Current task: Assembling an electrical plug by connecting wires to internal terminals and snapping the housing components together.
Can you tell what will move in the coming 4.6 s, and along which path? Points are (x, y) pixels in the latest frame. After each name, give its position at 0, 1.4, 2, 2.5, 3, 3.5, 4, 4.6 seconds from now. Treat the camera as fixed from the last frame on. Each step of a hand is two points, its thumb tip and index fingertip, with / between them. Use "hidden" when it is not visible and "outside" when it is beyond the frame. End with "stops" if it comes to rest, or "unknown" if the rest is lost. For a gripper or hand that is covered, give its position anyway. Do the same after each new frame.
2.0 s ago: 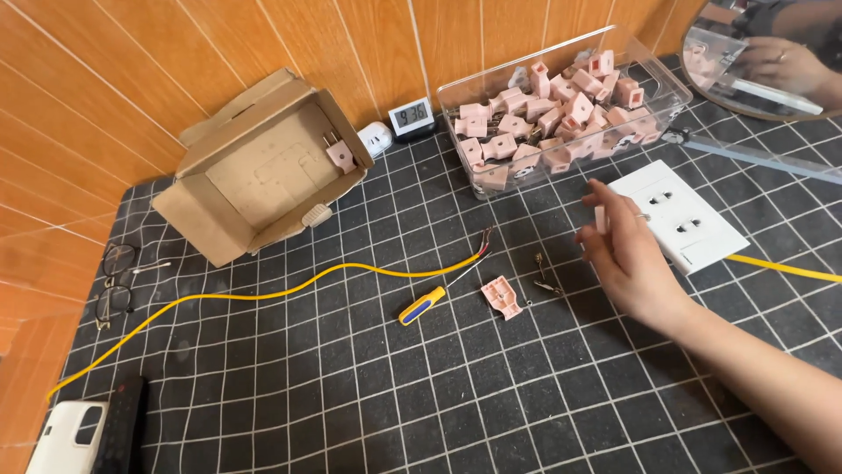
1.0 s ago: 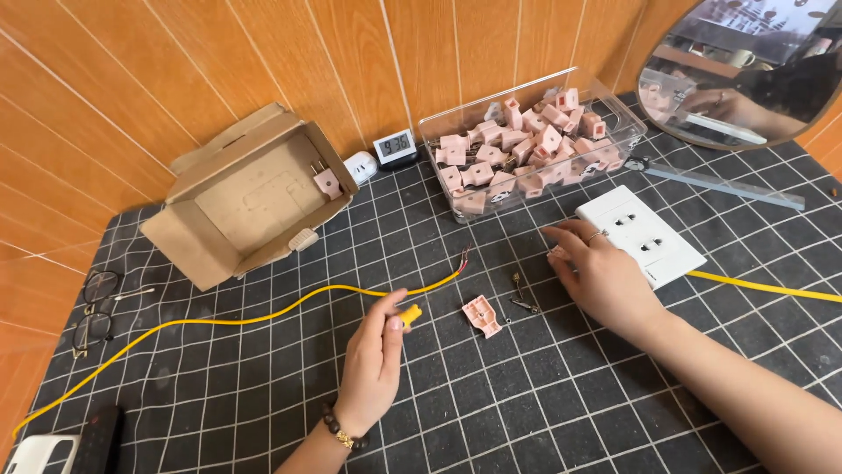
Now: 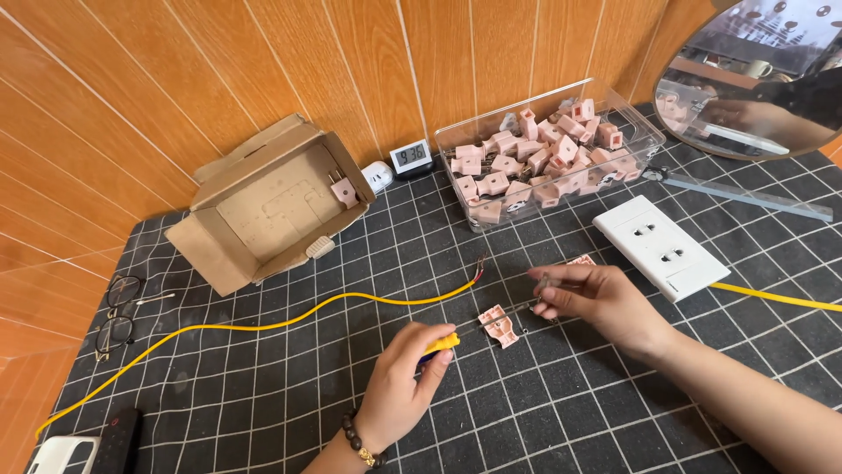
metal plug pin: (541, 286) (538, 303) (537, 310) (536, 315) (535, 312) (532, 315) (533, 315) (541, 289)
right hand: (547, 300)/(529, 275) (541, 313)/(528, 308) (542, 322)/(530, 314) (539, 324)/(529, 317) (538, 323)/(529, 316) (537, 325)/(527, 319) (536, 323)/(528, 318) (543, 304)/(537, 294)

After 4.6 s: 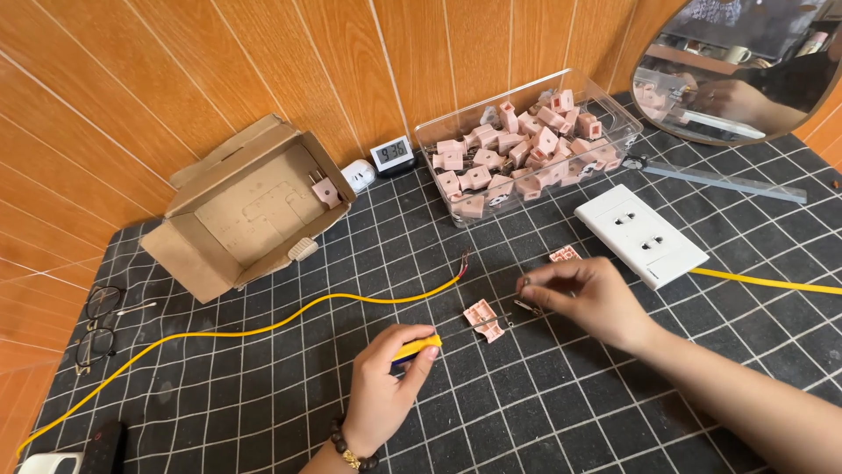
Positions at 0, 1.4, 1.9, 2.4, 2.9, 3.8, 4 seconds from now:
metal plug pin: (526, 307) (522, 288) (532, 299) (524, 303) (516, 317) (516, 314) (518, 306)
left hand: (433, 350)/(433, 333) (438, 358)/(438, 342) (434, 359)/(433, 342) (436, 357)/(440, 348) (418, 348)/(439, 345) (413, 345)/(436, 349) (434, 356)/(441, 341)
right hand: (527, 297)/(520, 287) (529, 300)/(512, 284) (532, 313)/(521, 303) (530, 315)/(519, 308) (521, 329)/(514, 323) (519, 326)/(515, 324) (522, 320)/(515, 315)

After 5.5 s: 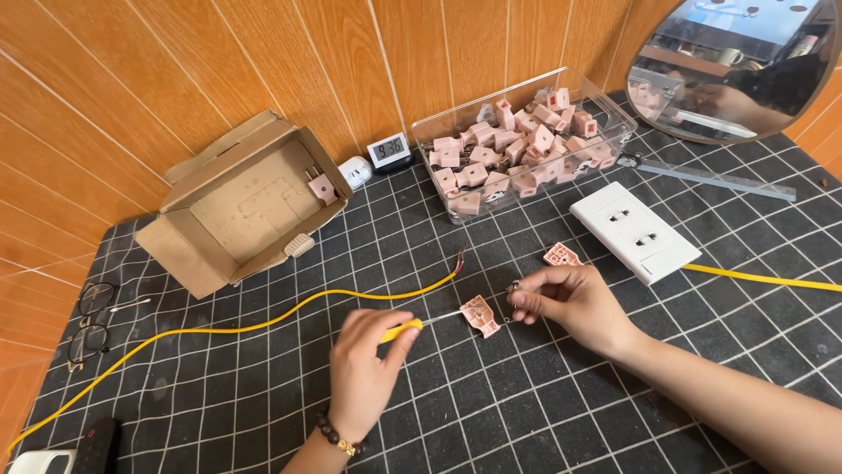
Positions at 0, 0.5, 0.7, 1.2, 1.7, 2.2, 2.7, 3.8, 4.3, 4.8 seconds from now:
yellow cable with stripped end: (245, 327) (245, 327) (251, 345) (261, 389) (263, 385) (265, 373) (263, 371) (266, 379) (267, 385) (271, 376)
metal plug pin: (513, 290) (513, 287) (512, 285) (506, 291) (510, 295) (504, 301) (507, 294) (510, 316) stops
left hand: (417, 334)/(413, 318) (436, 341)/(424, 305) (430, 337)/(425, 314) (429, 357)/(452, 337) (435, 358)/(457, 342) (440, 354)/(450, 333) (439, 356)/(451, 336) (437, 359)/(455, 341) (438, 362)/(460, 345) (441, 359)/(462, 345)
right hand: (517, 303)/(512, 299) (514, 301)/(512, 297) (515, 293)/(511, 294) (516, 297)/(504, 296) (516, 308)/(511, 317) (511, 314)/(504, 308) (514, 304)/(519, 300) (516, 319)/(516, 327) (520, 314)/(509, 314) (519, 311)/(510, 312)

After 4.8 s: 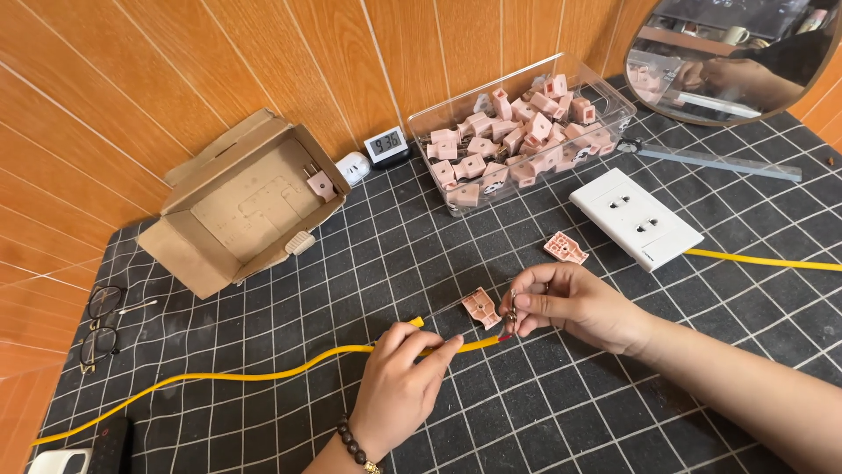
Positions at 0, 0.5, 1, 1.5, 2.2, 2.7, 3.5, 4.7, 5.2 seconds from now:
yellow and blue screwdriver: (414, 323) (414, 323) (414, 323) (409, 310) (416, 351) (423, 345) (426, 345) (434, 343) (435, 396)
left hand: (442, 354)/(462, 339) (441, 356)/(462, 340) (453, 361)/(459, 339) (400, 325)/(409, 298) (420, 348)/(425, 336) (428, 356)/(438, 357) (423, 356)/(426, 328) (433, 350)/(440, 327) (454, 365)/(456, 345)

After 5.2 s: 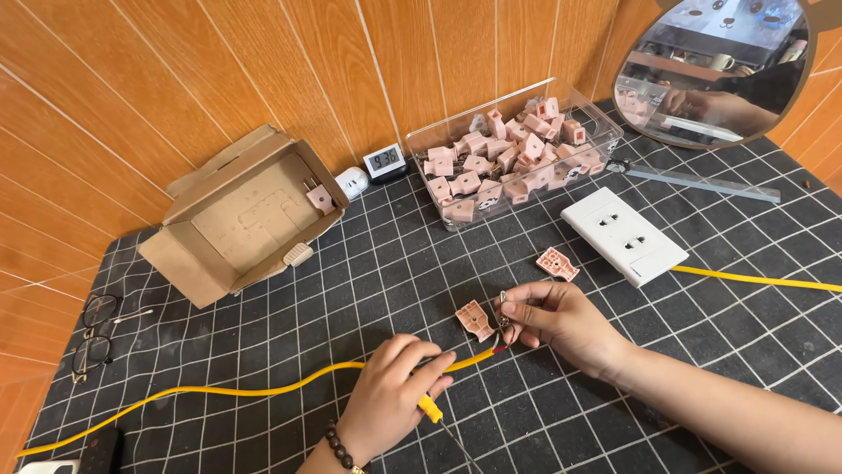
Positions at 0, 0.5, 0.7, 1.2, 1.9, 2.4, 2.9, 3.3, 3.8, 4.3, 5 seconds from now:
yellow and blue screwdriver: (429, 408) (422, 393) (422, 393) (419, 392) (421, 396) (436, 425) (471, 394) (482, 419) (462, 403) (440, 383) (449, 393)
yellow cable with stripped end: (263, 392) (260, 392) (258, 390) (257, 394) (254, 395) (255, 398) (246, 376) stops
metal plug pin: (515, 288) (515, 288) (515, 288) (515, 288) (509, 301) (520, 309) (499, 322) (501, 347) (491, 356) (480, 371) (495, 355)
metal plug pin: (503, 307) (479, 285) (479, 283) (471, 279) (469, 302) (470, 303) (457, 282) stops
left hand: (448, 377)/(450, 357) (441, 367)/(446, 349) (439, 364)/(446, 346) (437, 364)/(442, 347) (430, 364)/(442, 343) (440, 382)/(463, 374) (484, 358)/(490, 334) (495, 371)/(504, 347) (485, 366)/(484, 350) (475, 354)/(476, 340) (489, 367)/(486, 355)
right hand: (505, 309)/(499, 309) (546, 329)/(547, 309) (570, 420)/(557, 401) (547, 387)/(533, 386) (529, 312)/(513, 303) (526, 318)/(521, 312) (518, 335)/(502, 307) (504, 369)/(491, 344) (502, 370)/(490, 344) (487, 375)/(485, 363) (502, 364)/(488, 352)

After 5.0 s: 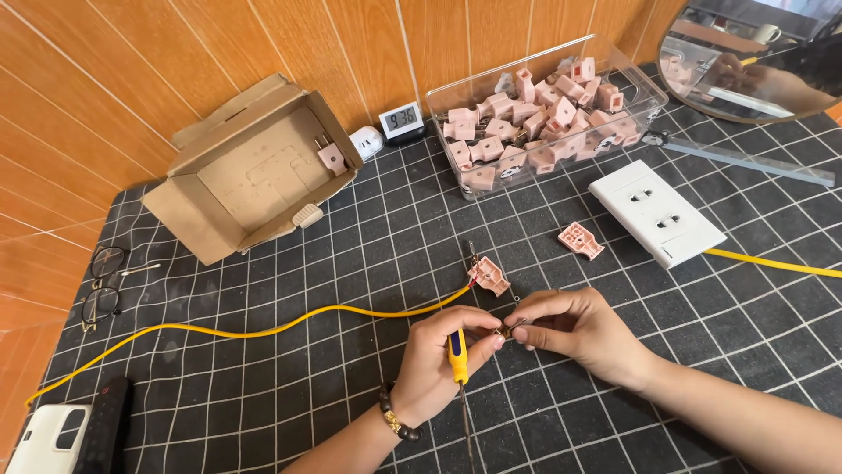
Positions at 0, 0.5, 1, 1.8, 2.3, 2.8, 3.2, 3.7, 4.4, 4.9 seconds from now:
yellow and blue screwdriver: (459, 363) (461, 366) (474, 379) (471, 366) (477, 367) (482, 374) (476, 366) (481, 371) (474, 367) (455, 292)
metal plug pin: (510, 328) (519, 312) (514, 334) (514, 322) (514, 321) (513, 325) (513, 327) (515, 332) (520, 320) (557, 252)
left hand: (503, 340)/(500, 327) (506, 345)/(498, 335) (513, 357)/(501, 341) (503, 339)/(512, 328) (504, 337)/(507, 324) (505, 339)/(506, 328) (511, 350)/(506, 339) (513, 356)/(510, 344) (507, 343)/(509, 339) (454, 300)/(467, 287)
right hand: (515, 338)/(502, 325) (524, 325)/(513, 311) (514, 345)/(508, 337) (512, 335)/(510, 329) (512, 334)/(512, 329) (512, 338)/(514, 332) (512, 341)/(516, 336) (513, 345)/(514, 339) (523, 333)/(523, 323) (564, 265)/(566, 256)

